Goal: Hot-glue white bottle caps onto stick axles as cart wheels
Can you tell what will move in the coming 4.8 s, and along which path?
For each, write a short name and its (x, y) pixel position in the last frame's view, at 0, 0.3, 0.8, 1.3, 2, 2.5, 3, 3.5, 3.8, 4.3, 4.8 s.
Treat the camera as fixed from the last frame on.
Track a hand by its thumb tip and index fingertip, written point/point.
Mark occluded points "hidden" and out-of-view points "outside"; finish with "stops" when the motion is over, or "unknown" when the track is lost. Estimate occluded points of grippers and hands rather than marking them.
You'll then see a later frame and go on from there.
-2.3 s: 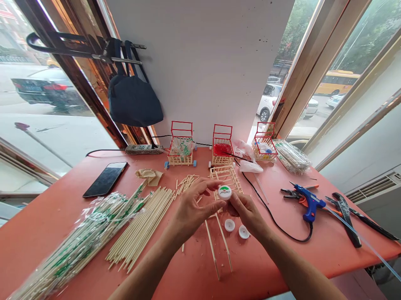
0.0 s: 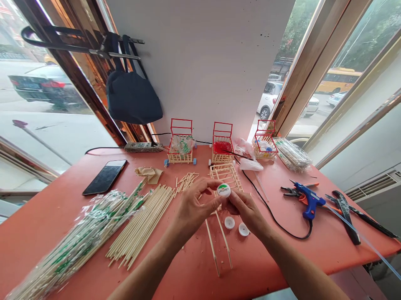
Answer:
right hand: (229, 190)/(226, 211) (228, 191)/(227, 210) (228, 192)/(227, 210) (227, 192)/(226, 210) (229, 190)/(228, 200) stops

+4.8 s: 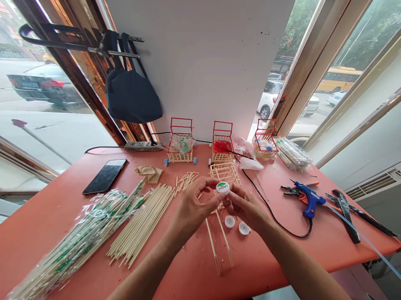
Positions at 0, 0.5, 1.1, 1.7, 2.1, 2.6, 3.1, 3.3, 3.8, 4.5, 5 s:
white bottle cap with green logo on a stick axle: (222, 188) (222, 188) (221, 187) (218, 185) (216, 183) (215, 181) (210, 180) (210, 180) (214, 182) (219, 184) (222, 182)
left hand: (223, 191)/(223, 184) (222, 191)/(222, 185) (221, 191)/(221, 184) (219, 187)/(217, 182) (218, 186)/(214, 178) (216, 183)/(213, 177) (210, 181)/(208, 177) (210, 180)/(207, 176) (214, 183)/(210, 179) (220, 187)/(216, 176) (196, 169)/(196, 183)
right hand: (226, 190)/(227, 198) (226, 191)/(227, 197) (226, 192)/(225, 196) (224, 196)/(222, 198) (222, 195)/(222, 196) (222, 195)/(221, 198) (220, 197)/(218, 199) (221, 196)/(218, 197) (222, 197)/(220, 199) (224, 197)/(221, 199) (227, 193)/(222, 195)

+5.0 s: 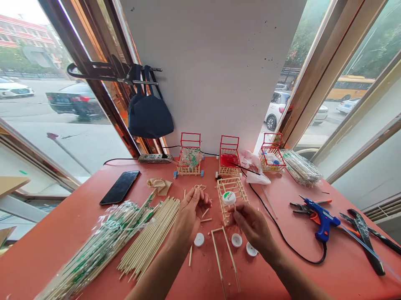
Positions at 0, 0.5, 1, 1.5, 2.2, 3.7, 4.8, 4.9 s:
left hand: (204, 188)/(203, 200) (205, 189)/(205, 194) (204, 188)/(198, 205) (204, 193)/(205, 193) (212, 196)/(211, 185) (207, 192)/(204, 202) (228, 214)/(224, 194) (228, 214)/(224, 195)

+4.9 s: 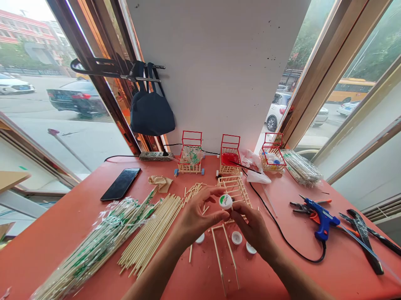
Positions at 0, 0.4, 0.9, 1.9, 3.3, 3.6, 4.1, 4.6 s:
left hand: (229, 211)/(225, 192) (229, 210)/(225, 191) (226, 206)/(214, 188) (230, 208)/(224, 197) (227, 205)/(225, 197) (227, 205)/(223, 196) (228, 205)/(224, 198) (223, 198)/(225, 199)

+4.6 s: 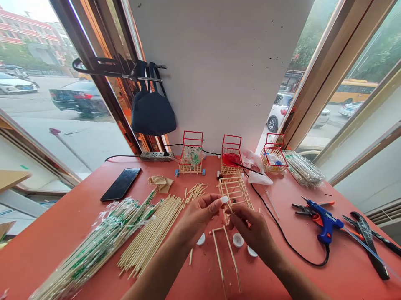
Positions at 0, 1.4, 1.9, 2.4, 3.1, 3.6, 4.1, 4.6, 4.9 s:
left hand: (225, 200)/(227, 200) (221, 197)/(226, 202) (222, 197)/(226, 203) (221, 198)/(226, 202) (222, 198)/(227, 204) (223, 198)/(228, 203) (226, 201)/(229, 200) (231, 207)/(228, 196) (231, 210)/(231, 196)

